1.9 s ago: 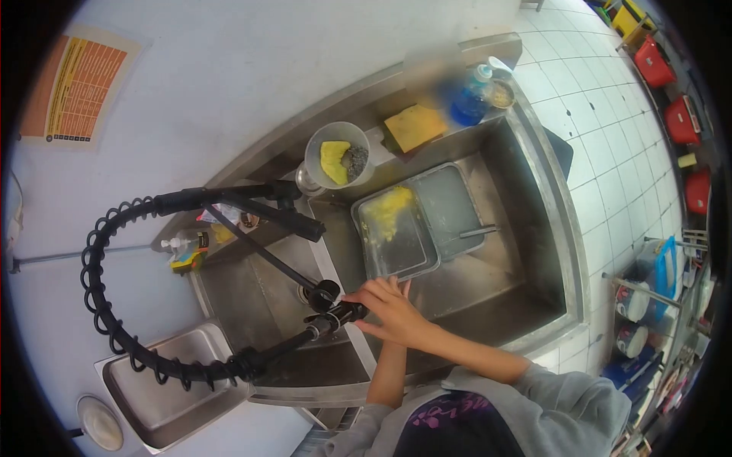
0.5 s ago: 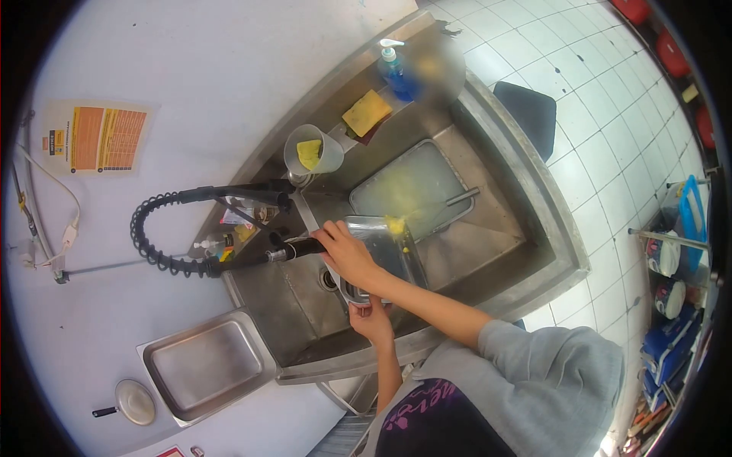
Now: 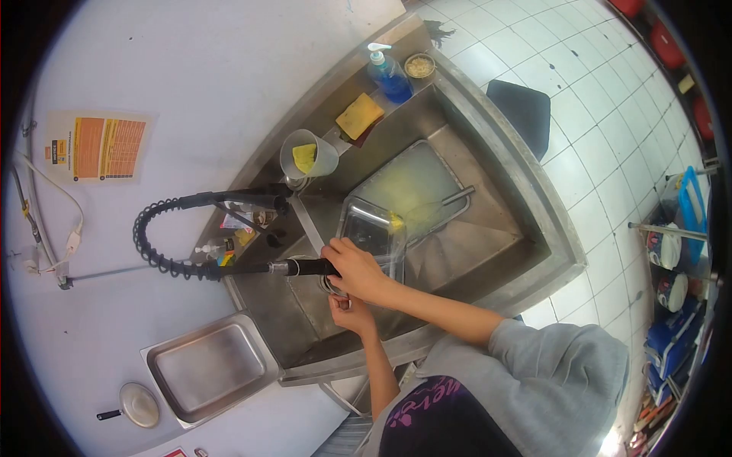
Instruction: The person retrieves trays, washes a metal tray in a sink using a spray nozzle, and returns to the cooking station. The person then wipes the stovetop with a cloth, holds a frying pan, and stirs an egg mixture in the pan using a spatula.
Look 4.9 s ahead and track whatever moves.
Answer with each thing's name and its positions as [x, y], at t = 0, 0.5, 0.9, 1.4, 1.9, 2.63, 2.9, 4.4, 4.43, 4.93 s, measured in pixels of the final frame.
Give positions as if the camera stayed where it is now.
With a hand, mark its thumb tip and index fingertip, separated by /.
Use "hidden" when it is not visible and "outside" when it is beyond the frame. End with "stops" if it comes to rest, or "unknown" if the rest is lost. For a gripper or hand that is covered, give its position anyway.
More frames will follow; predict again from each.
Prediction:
shallow metal tray: [372, 246] [361, 268] [358, 282] [347, 275] [394, 233] [400, 196] stops
black spray nozzle: [311, 267] [304, 244] [298, 258] [298, 258] [298, 258] [298, 258] [298, 258] [298, 258] [298, 258] hidden
left hand: [351, 288]/[348, 298] [331, 296]/[329, 307] [330, 292]/[331, 301] [317, 309]/[315, 308] [378, 265]/[380, 273] [383, 234]/[387, 236] [387, 234]/[393, 234] [360, 243]/[371, 242] [378, 251]/[390, 250] [420, 262]/[436, 257]
right hand: [334, 274]/[327, 254] [329, 250]/[322, 232] [348, 260]/[344, 241] [377, 245]/[379, 220] [412, 215]/[426, 200] [400, 210]/[417, 216] [448, 204]/[449, 183] [409, 261]/[413, 256] [404, 261]/[406, 257] [425, 304]/[420, 289]

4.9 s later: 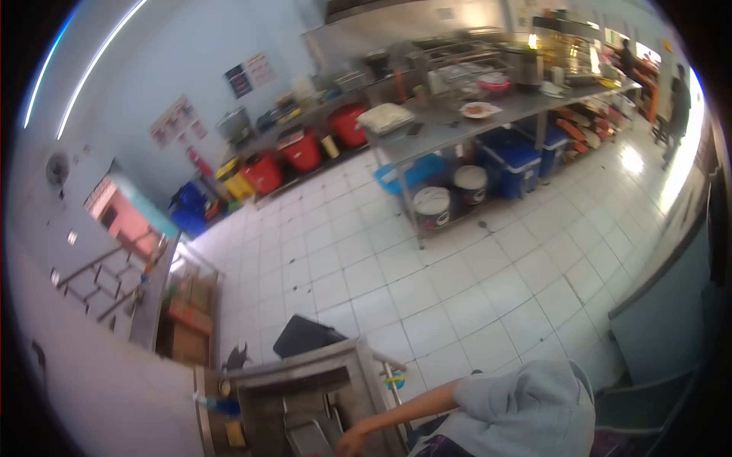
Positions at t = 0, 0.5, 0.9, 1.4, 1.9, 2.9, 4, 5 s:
left hand: [293, 445]/[301, 437] [470, 337]/[471, 339] [482, 333]/[482, 327] unknown
right hand: outside/[343, 456] [582, 332]/[572, 338] unknown

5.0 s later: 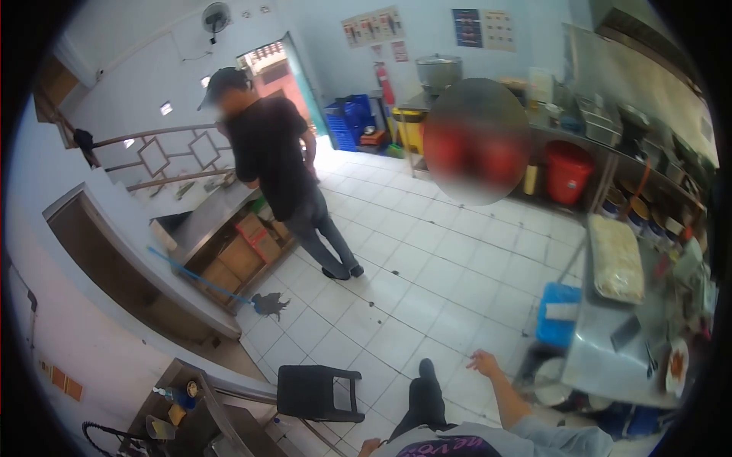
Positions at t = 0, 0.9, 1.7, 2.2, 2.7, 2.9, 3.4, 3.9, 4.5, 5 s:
left hand: [385, 436]/[386, 436] [390, 301]/[391, 305] [400, 252]/[402, 256] [409, 191]/[410, 196] [446, 187]/[446, 192] [465, 172]/[466, 177] [481, 134]/[483, 141] [494, 82]/[498, 87] [499, 81]/[502, 86] [501, 81]/[501, 84]
right hand: [476, 353]/[473, 356] [518, 278]/[518, 287] [462, 198]/[462, 204] [494, 212]/[490, 227] [517, 200]/[512, 210] [533, 184]/[530, 186] [525, 104]/[525, 105] [511, 82]/[509, 79] [518, 64]/[518, 65] [524, 67]/[522, 69]

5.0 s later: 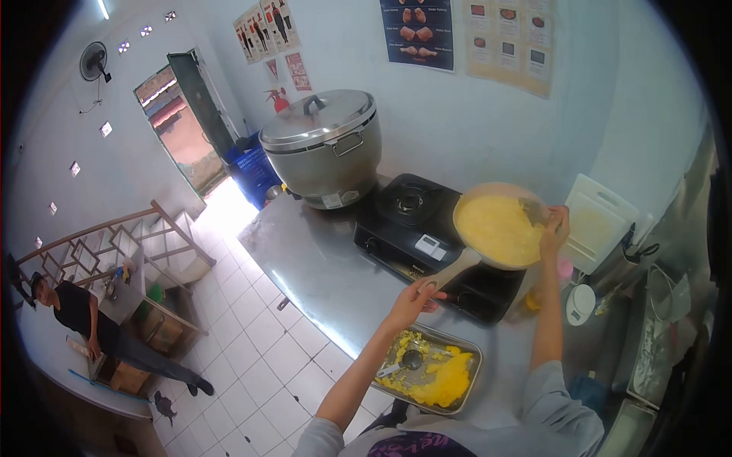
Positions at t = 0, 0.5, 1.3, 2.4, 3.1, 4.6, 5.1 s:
gray slotted spatula: [540, 214] [539, 219] [540, 233] [549, 227] [528, 206] [526, 234] [492, 270]
left hand: [432, 282]/[437, 276] [434, 283]/[436, 274] [423, 301]/[418, 279] [453, 286]/[440, 268] [454, 281]/[441, 279] stops
right hand: [559, 205]/[550, 208] [568, 209]/[560, 206] [573, 224]/[561, 225] [567, 210]/[562, 213] [560, 182]/[549, 190] [564, 188]/[551, 205] [471, 308]/[472, 302]

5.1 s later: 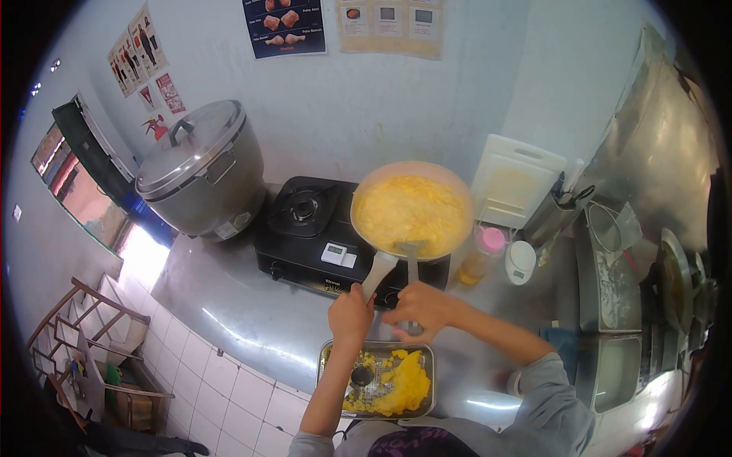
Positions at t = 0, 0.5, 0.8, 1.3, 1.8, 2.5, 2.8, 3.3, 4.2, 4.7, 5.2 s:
gray slotted spatula: [412, 270] [412, 230] [421, 211] [431, 242] [418, 279] [424, 268] [428, 256] [435, 216] [450, 173] [462, 210] [462, 224]
left hand: [374, 292]/[357, 297] [372, 294]/[357, 296] [376, 293]/[357, 297] [389, 295]/[357, 297] [381, 294]/[356, 293] [363, 288]/[379, 290] stops
right hand: [400, 330]/[399, 322] [402, 281]/[403, 274] [406, 257]/[408, 251] [422, 284]/[421, 279] [417, 320]/[408, 313] [412, 312]/[405, 307] [415, 303]/[410, 298] [425, 245]/[421, 240] [415, 126]/[423, 141] [460, 143]/[451, 149] [479, 161]/[467, 159]

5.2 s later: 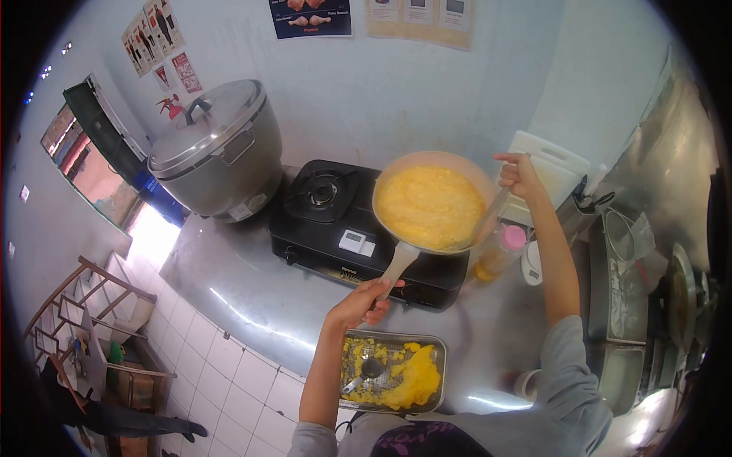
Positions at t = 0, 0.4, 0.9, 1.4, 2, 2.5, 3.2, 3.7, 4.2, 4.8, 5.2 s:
gray slotted spatula: [486, 219] [453, 218] [427, 216] [418, 203] [455, 194] [468, 167] [452, 174] [436, 158] [407, 169] [437, 155] [423, 152]
right hand: [507, 157]/[495, 154] [489, 168]/[480, 163] [484, 186]/[474, 180] [466, 190]/[464, 184] [501, 155]/[506, 148] [452, 145]/[458, 157] [474, 174]/[463, 174] [474, 129]/[471, 122] [433, 118]/[432, 117] [468, 109]/[461, 108] [466, 120]/[461, 116]

